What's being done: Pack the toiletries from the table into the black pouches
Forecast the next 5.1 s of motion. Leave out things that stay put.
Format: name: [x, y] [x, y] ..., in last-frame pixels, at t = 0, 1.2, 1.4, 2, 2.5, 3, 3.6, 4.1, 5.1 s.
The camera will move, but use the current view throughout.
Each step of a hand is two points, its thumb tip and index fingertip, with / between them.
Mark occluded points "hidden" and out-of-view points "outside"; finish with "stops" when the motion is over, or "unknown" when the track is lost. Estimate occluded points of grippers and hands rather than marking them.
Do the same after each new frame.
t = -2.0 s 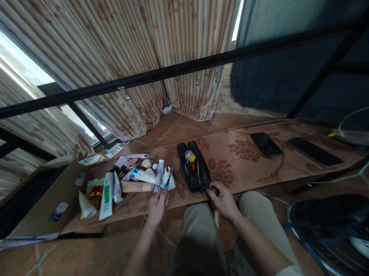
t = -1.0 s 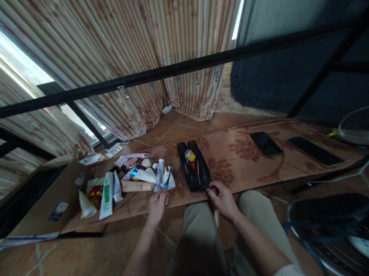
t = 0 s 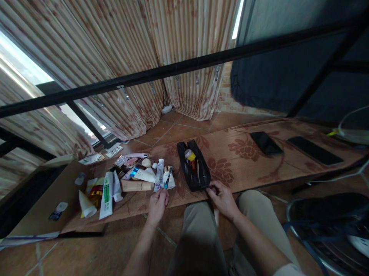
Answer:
blue and black toothbrush: [167, 182] [165, 182] [165, 183] [165, 185] [166, 185] [169, 183] [174, 184] stops
left hand: [166, 189]/[168, 199] [163, 188]/[167, 199] [163, 188]/[168, 199] [162, 187]/[167, 200] [163, 187]/[168, 201] [166, 188]/[169, 198] [171, 192]/[169, 199] stops

